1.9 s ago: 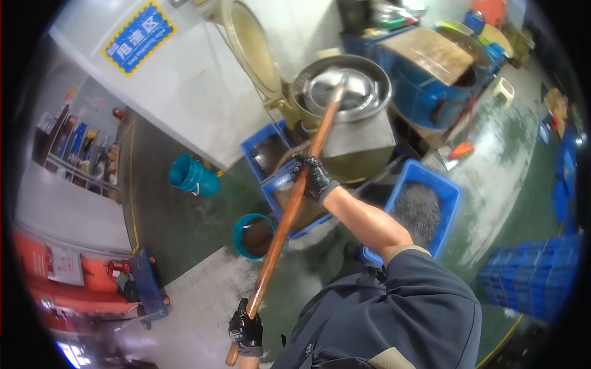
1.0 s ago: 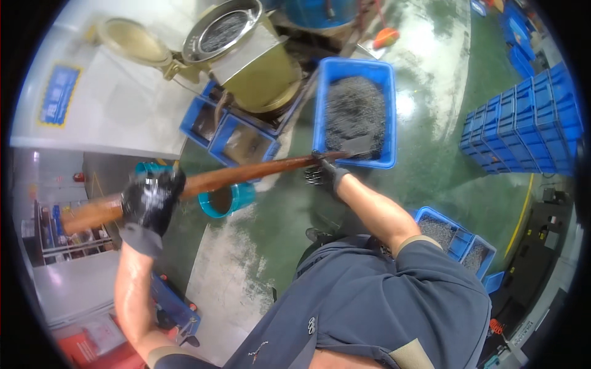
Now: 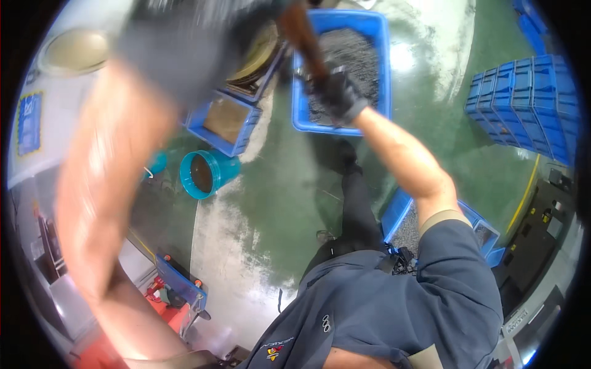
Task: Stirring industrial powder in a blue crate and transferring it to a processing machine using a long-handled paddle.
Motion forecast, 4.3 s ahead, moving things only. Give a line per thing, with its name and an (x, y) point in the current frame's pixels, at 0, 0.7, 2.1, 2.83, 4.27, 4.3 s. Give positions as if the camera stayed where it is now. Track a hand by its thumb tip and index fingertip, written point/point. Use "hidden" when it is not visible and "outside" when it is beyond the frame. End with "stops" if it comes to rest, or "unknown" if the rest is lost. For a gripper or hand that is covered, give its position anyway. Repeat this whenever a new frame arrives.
long wooden-handled shovel: (309, 51) (218, 178) (310, 213) (317, 179) (258, 220) (253, 219)
left hand: (267, 5)/outside (162, 234)/(158, 223) (291, 305)/(292, 293) (300, 298)/(295, 293) (226, 313)/(220, 303) (220, 312)/(214, 302)
right hand: (307, 89)/(296, 75) (262, 160)/(257, 150) (309, 171)/(310, 174) (321, 132)/(321, 138) (287, 122)/(287, 131) (284, 119)/(284, 129)

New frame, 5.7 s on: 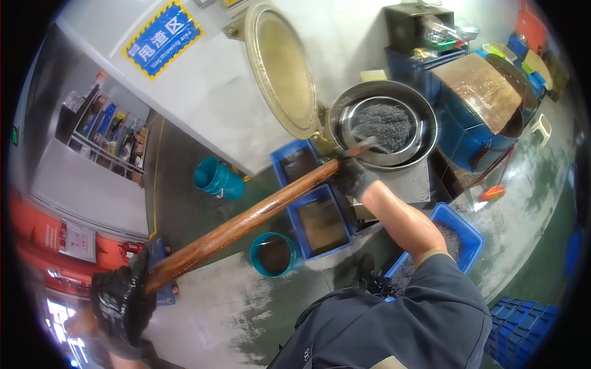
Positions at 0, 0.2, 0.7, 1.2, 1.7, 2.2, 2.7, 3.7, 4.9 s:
long wooden-handled shovel: (263, 210) (255, 199) (242, 107) (241, 136) (278, 212) (301, 236) (297, 234) (299, 235) (282, 235)
left hand: (143, 290)/(136, 251) (121, 278)/(123, 241) (76, 199)/(79, 164) (51, 183)/(54, 164) (186, 275)/(180, 270) (222, 332)/(226, 327) (238, 324)/(240, 323) (227, 327)/(231, 326) (194, 331)/(200, 325)
right hand: (337, 151)/(333, 160) (336, 164)/(348, 148) (319, 132)/(319, 119) (324, 149)/(315, 130) (331, 179)/(330, 172) (323, 206)/(320, 205) (325, 200)/(321, 196) (328, 194)/(323, 191) (308, 206)/(305, 203)

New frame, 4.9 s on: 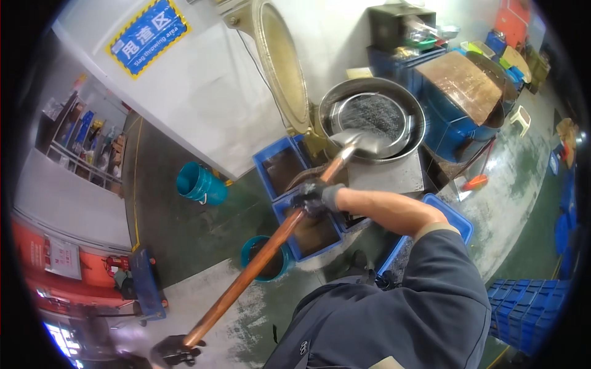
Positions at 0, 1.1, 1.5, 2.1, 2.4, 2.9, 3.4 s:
long wooden-handled shovel: (282, 235) (292, 231) (287, 254) (303, 312) (307, 323) (291, 325) (236, 293)
left hand: (198, 348)/(204, 340) (229, 348)/(228, 340) (233, 345)/(236, 341) (224, 328)/(223, 321) (239, 347)/(233, 344) (226, 346)/(224, 339) (222, 293)/(224, 287)
right hand: (304, 203)/(301, 200) (320, 192)/(308, 187) (323, 202)/(317, 196) (368, 286)/(368, 283) (328, 312)/(328, 309) (315, 320)/(315, 317) (339, 296)/(341, 291)

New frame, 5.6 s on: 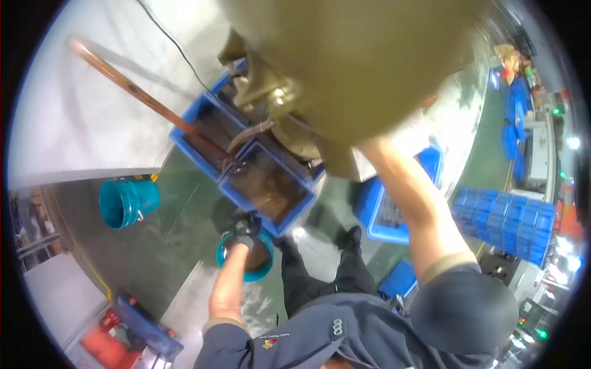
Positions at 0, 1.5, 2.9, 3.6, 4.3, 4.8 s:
large blue crate of grey shavings: (392, 205) (392, 205) (438, 209) (456, 208) (467, 174) (467, 174)
left hand: (260, 217)/(254, 207) (374, 191)/(373, 194) (408, 254)/(409, 253) (405, 209)/(400, 209) (418, 134)/(416, 129) (379, 124)/(367, 127)
right hand: (328, 115)/(327, 103) (396, 272)/(392, 270) (449, 231)/(450, 233) (408, 233)/(399, 236) (438, 100)/(436, 99) (422, 87)/(421, 91)

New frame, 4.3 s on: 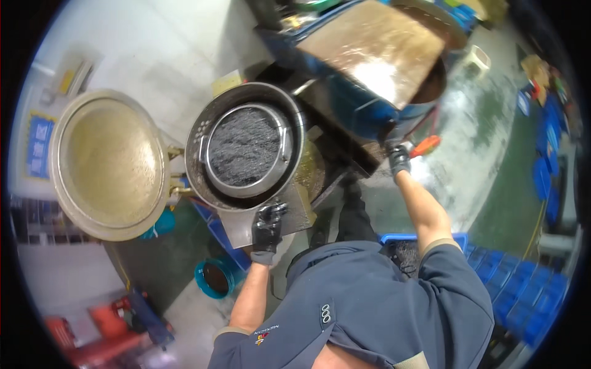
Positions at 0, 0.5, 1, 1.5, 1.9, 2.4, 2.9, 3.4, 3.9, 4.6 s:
small hand trowel: (388, 129) (341, 135) (270, 146) (248, 143) (266, 155) (276, 136) (249, 127) (256, 138) (226, 160) (244, 145)
left hand: (281, 211)/(282, 205) (237, 204)/(236, 204) (241, 184)/(236, 183) (240, 181)/(233, 177) (239, 188)/(235, 186) (238, 188)/(232, 184) (255, 200)/(240, 193) (251, 193)/(243, 189) (245, 188)/(235, 186) (254, 188)/(239, 184)
right hand: (392, 148)/(393, 146) (381, 132)/(383, 137) (294, 131)/(292, 130) (248, 127)/(253, 135) (263, 152)/(263, 149) (268, 117)/(266, 121) (247, 120)/(251, 122) (254, 127)/(256, 127) (240, 154)/(236, 154) (262, 140)/(260, 148)

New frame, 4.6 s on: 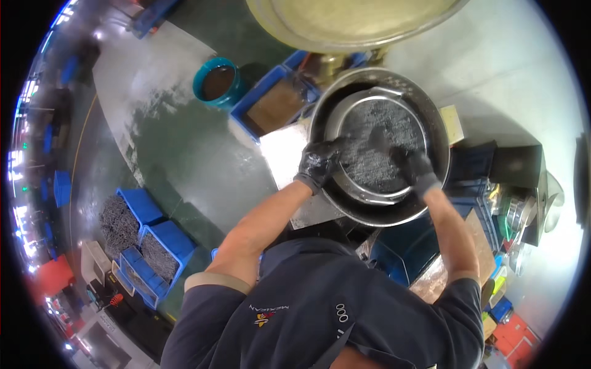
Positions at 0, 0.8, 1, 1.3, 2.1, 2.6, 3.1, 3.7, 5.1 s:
small hand trowel: (386, 145) (368, 153) (354, 150) (367, 152) (383, 158) (368, 154) (367, 166) (375, 164) (380, 162)
left hand: (339, 162)/(344, 143) (336, 151)/(340, 139) (338, 149)/(343, 138) (335, 152)/(337, 140) (333, 145)/(338, 137) (334, 150)/(336, 144) (335, 140)/(342, 132) (329, 141)/(330, 126) (339, 147)/(343, 134)
right hand: (390, 165)/(380, 158) (382, 162)/(376, 157) (360, 156)/(357, 151) (384, 159)/(378, 147) (389, 164)/(388, 157) (376, 172)/(376, 163) (376, 168)/(380, 160) (379, 169)/(381, 162) (396, 167)/(390, 168)

